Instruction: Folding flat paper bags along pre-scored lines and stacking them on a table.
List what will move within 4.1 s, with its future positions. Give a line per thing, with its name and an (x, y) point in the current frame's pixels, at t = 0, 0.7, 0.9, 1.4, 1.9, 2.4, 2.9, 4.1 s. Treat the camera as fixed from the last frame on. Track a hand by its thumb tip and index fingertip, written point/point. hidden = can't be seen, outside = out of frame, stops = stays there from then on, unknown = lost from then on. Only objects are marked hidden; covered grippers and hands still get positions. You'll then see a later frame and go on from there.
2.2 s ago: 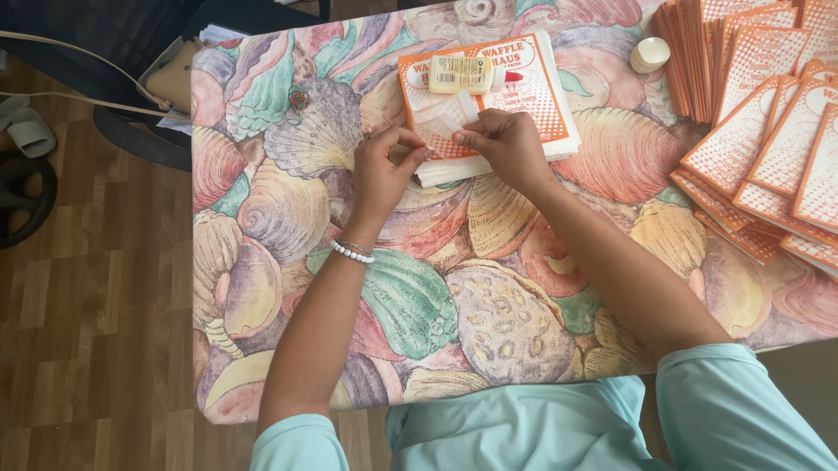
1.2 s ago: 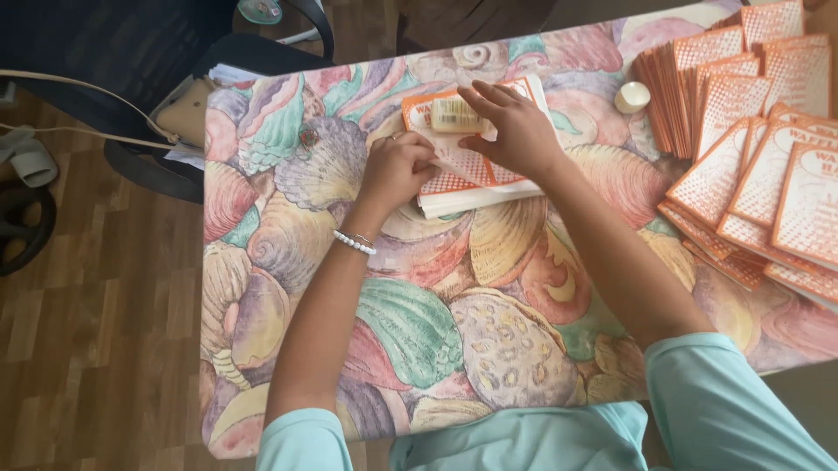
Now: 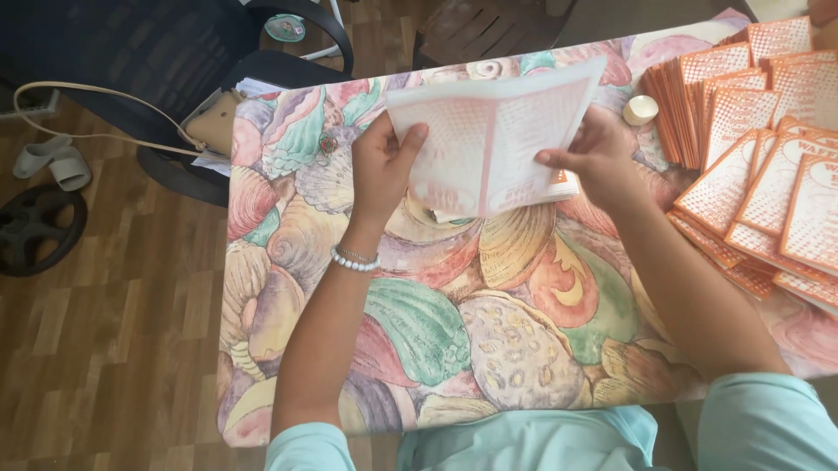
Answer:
orange and white Waffle Haus paper bag sheet: (490, 144) (489, 211) (490, 218) (494, 207) (493, 208) (495, 207) (499, 206) (515, 294)
left hand: (421, 124)/(420, 119) (414, 210)/(422, 215) (432, 215)/(425, 210) (448, 221)/(439, 213) (419, 222)/(427, 216) (436, 213)/(436, 206) (435, 219)/(432, 212) (445, 240)/(450, 234)
right hand: (528, 160)/(545, 107) (537, 219)/(549, 192) (542, 216)/(556, 192) (542, 221)/(554, 197) (543, 212)/(559, 181) (540, 217)/(555, 200) (538, 207)/(633, 149) (495, 240)/(489, 231)

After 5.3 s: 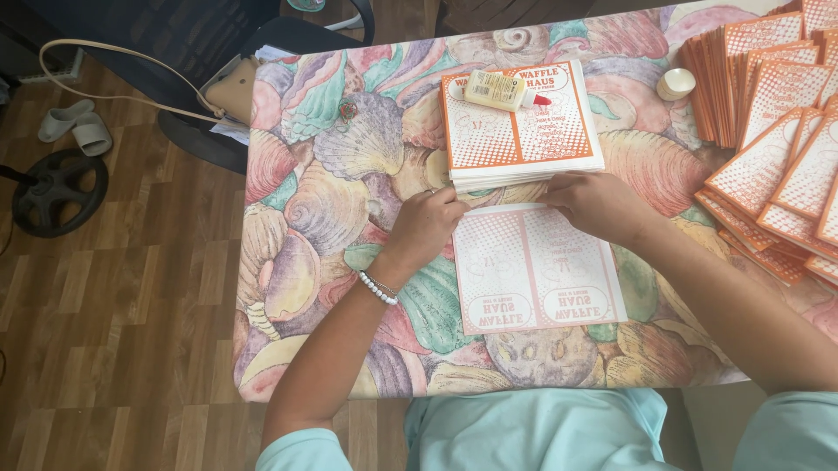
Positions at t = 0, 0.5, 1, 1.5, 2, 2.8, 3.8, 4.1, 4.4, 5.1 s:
left hand: (459, 213)/(465, 215) (461, 218)/(477, 218) (463, 221)/(477, 222) (468, 221)/(477, 220) (469, 223)/(473, 222) (477, 245)/(487, 213) (485, 236)/(512, 212) (488, 237)/(514, 214) (490, 236)/(519, 213) (492, 236)/(525, 208)
right hand: (552, 206)/(547, 206) (553, 219)/(532, 212) (550, 221)/(503, 209) (553, 220)/(500, 209) (555, 221)/(498, 209) (560, 223)/(526, 212) (560, 220)/(537, 216) (573, 218)/(555, 213) (574, 218)/(552, 214) (637, 208)/(625, 223)

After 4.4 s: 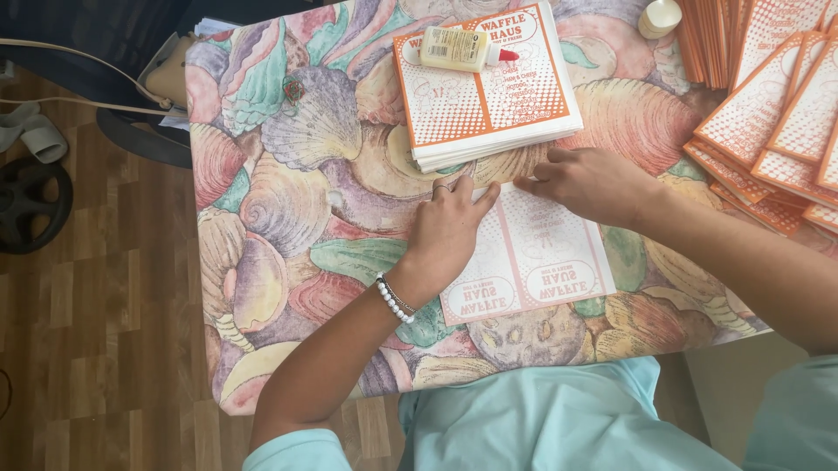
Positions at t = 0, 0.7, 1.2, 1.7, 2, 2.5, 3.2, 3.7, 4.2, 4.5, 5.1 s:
orange and white Waffle Haus paper bag sheet: (515, 249) (516, 245) (515, 249) (511, 246) (517, 248) (533, 241) (506, 158) (523, 232) (527, 266) stops
left hand: (463, 217)/(493, 188) (465, 217)/(498, 182) (435, 225)/(452, 198) (435, 223)/(447, 198) (505, 207)/(496, 176) (533, 206)/(525, 192) (459, 191)/(441, 216) (485, 240)/(466, 245) (450, 224)/(451, 225) (459, 235)/(455, 213) (460, 232)/(447, 201)
right hand: (552, 187)/(529, 185) (621, 168)/(610, 185) (575, 184)/(570, 184) (532, 194)/(525, 195) (567, 186)/(563, 189) (644, 139)/(631, 111) (512, 162)/(528, 98) (430, 162)/(434, 162) (462, 193)/(458, 187) (461, 193)/(458, 186) (465, 199)/(460, 192)

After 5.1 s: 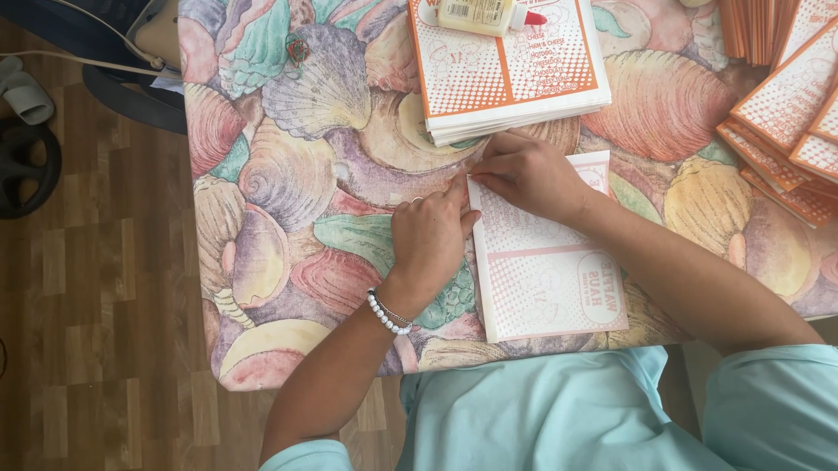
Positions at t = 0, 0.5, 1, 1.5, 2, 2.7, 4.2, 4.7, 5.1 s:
left hand: (474, 214)/(461, 180) (475, 216)/(468, 185) (474, 219)/(467, 184) (476, 219)/(468, 182) (476, 219)/(467, 182) (479, 213)/(504, 154) (491, 211)/(520, 176) stops
right hand: (480, 179)/(475, 171) (510, 187)/(505, 187) (503, 188)/(502, 189) (506, 188)/(500, 187) (501, 191)/(494, 186) (507, 190)/(506, 191) (588, 184)/(553, 176) (589, 186)/(550, 173) (586, 182)/(562, 178)

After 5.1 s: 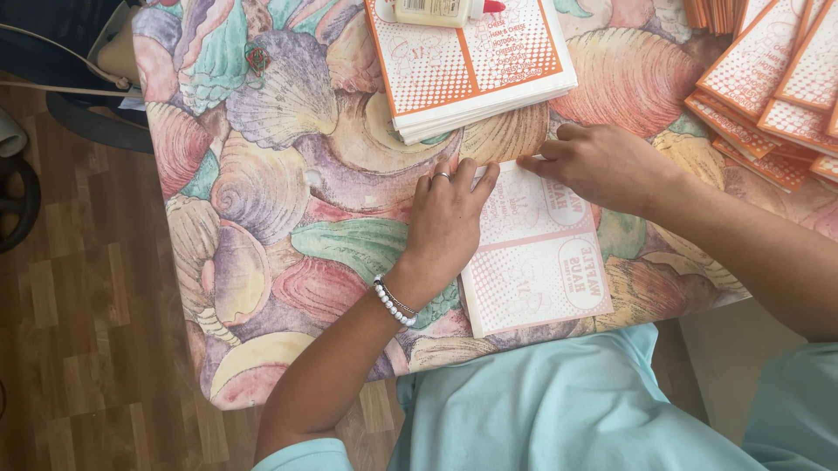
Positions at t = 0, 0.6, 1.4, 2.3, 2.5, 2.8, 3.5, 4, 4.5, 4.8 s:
orange and white Waffle Haus paper bag sheet: (533, 239) (534, 240) (531, 240) (530, 242) (526, 222) (503, 195) (523, 144) (523, 180) (489, 175) (497, 182)
left hand: (467, 200)/(495, 167) (464, 198)/(491, 168) (457, 197)/(471, 175) (483, 196)/(470, 172) (476, 169)/(469, 167) (456, 156)/(432, 142) (451, 163)/(450, 142) (441, 160)/(443, 148) (425, 140)/(418, 120) (481, 116)/(488, 87)
right hand: (558, 165)/(534, 163) (565, 159)/(565, 163) (561, 169)/(554, 169) (574, 161)/(566, 157) (556, 155)/(574, 37) (530, 166)/(527, 110) (554, 137)/(562, 107) (570, 143)/(566, 137) (608, 170)/(570, 81) (477, 145)/(486, 28)

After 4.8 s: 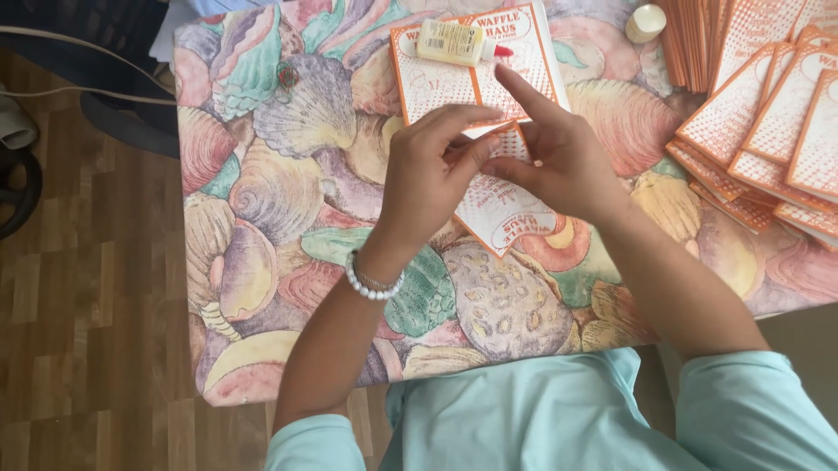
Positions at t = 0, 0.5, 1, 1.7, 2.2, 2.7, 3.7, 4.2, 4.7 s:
orange and white Waffle Haus paper bag sheet: (501, 196) (523, 168) (513, 171) (474, 165) (483, 161) (493, 173) (519, 195) (516, 175) (523, 214)
left hand: (493, 137)/(500, 113) (492, 152)/(490, 141) (480, 146)/(483, 133) (458, 132)/(468, 124) (452, 138)/(449, 123) (459, 139)/(455, 128) (468, 156)/(472, 148) (460, 158)/(462, 150) (467, 233)/(484, 212)
right hand: (486, 165)/(500, 67) (539, 154)/(557, 111) (528, 156)/(546, 125) (499, 195)/(513, 177) (546, 151)/(553, 130) (561, 154)/(569, 148) (508, 160)/(521, 135) (482, 181)/(484, 180) (490, 263)/(494, 261)

